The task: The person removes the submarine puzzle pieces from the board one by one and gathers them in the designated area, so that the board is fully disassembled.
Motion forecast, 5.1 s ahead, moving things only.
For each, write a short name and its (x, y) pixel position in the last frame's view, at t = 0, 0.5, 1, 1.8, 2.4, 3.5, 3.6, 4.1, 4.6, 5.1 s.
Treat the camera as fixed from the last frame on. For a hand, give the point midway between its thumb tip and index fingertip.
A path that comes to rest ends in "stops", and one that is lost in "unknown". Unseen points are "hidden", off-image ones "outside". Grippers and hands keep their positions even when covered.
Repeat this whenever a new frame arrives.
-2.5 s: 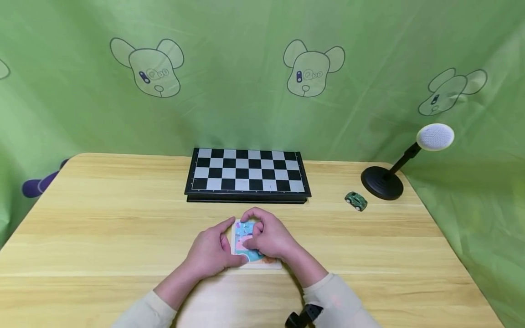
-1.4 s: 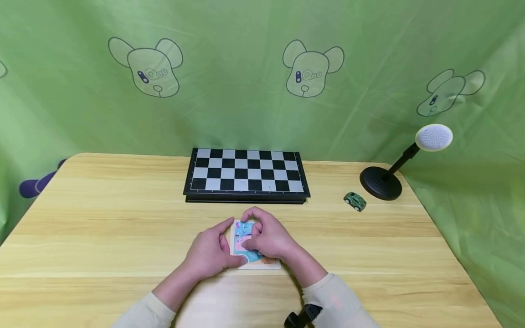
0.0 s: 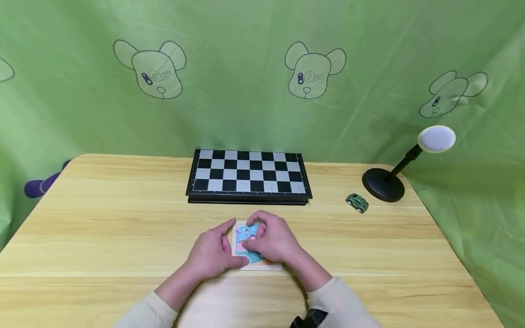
blue corner puzzle piece with purple spot: (244, 233) (255, 234) (275, 229) (293, 227) stops
right hand: (258, 234) (268, 235) (291, 230) (308, 229) (308, 227) (261, 234) stops

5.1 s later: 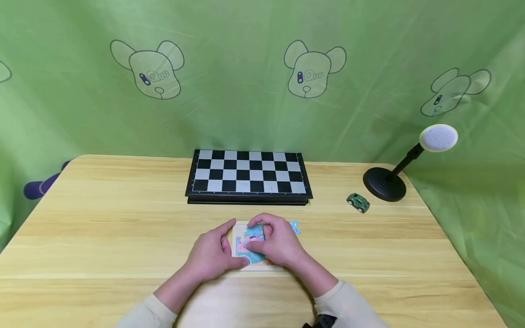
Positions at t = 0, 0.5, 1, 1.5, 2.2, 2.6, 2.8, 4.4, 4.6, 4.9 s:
blue edge puzzle piece with dark mark: (254, 232) (254, 234) (252, 235) (253, 236) (272, 232) (287, 230) (294, 229) (312, 227) stops
right hand: (260, 235) (269, 233) (268, 234) (268, 236) (289, 233) (301, 233) (309, 232) (327, 228) (324, 229) (312, 232)

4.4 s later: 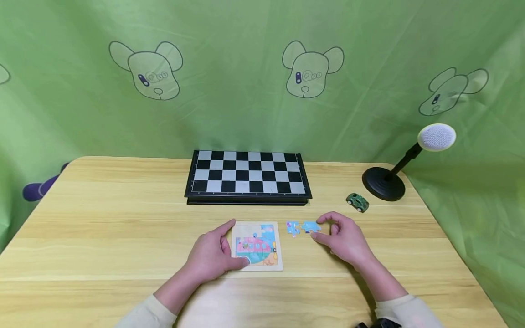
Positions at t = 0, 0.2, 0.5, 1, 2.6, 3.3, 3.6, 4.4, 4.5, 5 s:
light blue corner puzzle piece with pale patch: (267, 231) (267, 231) (267, 231) (267, 231) (264, 234) (265, 236) (265, 237) (276, 236) (278, 235) (293, 236)
right hand: (326, 227) (324, 228) (311, 232) (283, 235) (275, 235) (278, 237) (279, 239) (289, 238) (292, 238) (306, 237)

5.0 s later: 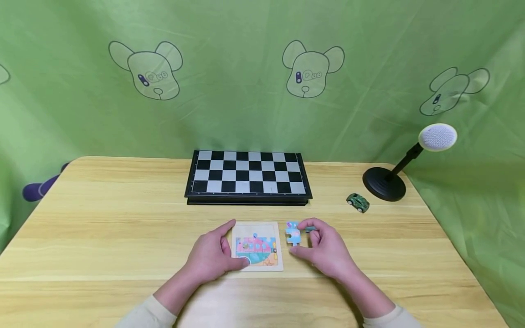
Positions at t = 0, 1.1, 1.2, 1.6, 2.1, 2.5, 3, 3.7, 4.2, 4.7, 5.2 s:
light blue corner puzzle piece with pale patch: (294, 236) (329, 230) stops
right hand: (306, 237) (341, 232) (342, 231) (342, 229) (341, 228) (341, 228) (337, 229) (298, 233) (276, 237) (263, 239) (260, 243)

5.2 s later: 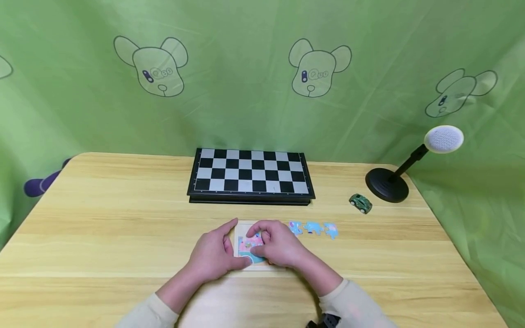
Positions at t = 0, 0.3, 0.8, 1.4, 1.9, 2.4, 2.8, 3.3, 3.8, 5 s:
pink submarine tail puzzle piece: (245, 243) (246, 243) (246, 243) (245, 242) (246, 241) (246, 242) (251, 240) (276, 244) (295, 244) (299, 244)
right hand: (262, 243) (262, 243) (263, 242) (262, 243) (263, 240) (263, 241) (267, 240) (290, 243) (309, 245) (313, 242)

